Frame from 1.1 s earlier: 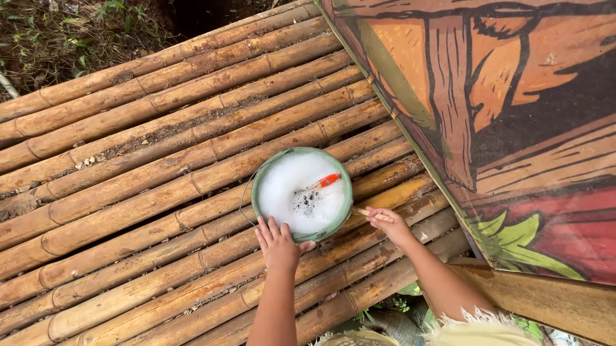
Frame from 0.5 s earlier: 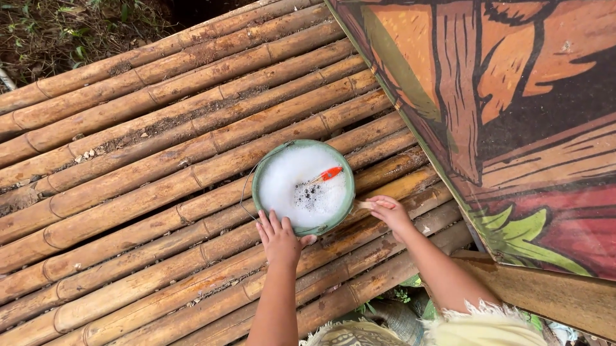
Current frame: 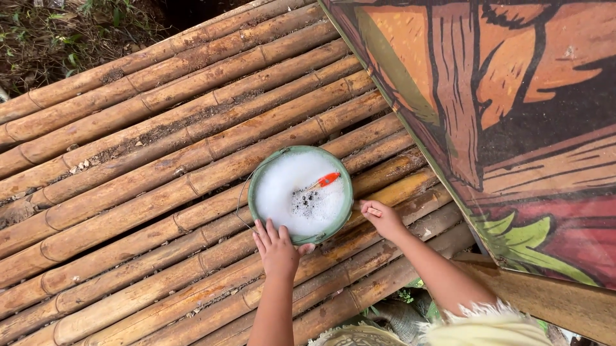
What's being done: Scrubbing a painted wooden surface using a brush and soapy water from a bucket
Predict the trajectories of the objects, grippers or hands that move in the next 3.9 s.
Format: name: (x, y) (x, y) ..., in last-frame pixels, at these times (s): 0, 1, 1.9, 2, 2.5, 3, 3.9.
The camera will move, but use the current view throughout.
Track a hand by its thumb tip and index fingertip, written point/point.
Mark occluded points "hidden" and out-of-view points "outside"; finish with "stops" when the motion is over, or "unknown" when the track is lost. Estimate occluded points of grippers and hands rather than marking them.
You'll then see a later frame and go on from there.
wooden-handled paintbrush: (358, 205) (382, 184) (396, 187) (415, 177) (420, 177) (394, 187) (365, 199)
right hand: (364, 214)/(361, 211) (392, 199)/(385, 201) (417, 204)/(415, 206) (426, 196)/(420, 199) (428, 201)/(423, 203) (411, 202)/(409, 203) (374, 212)/(379, 214)

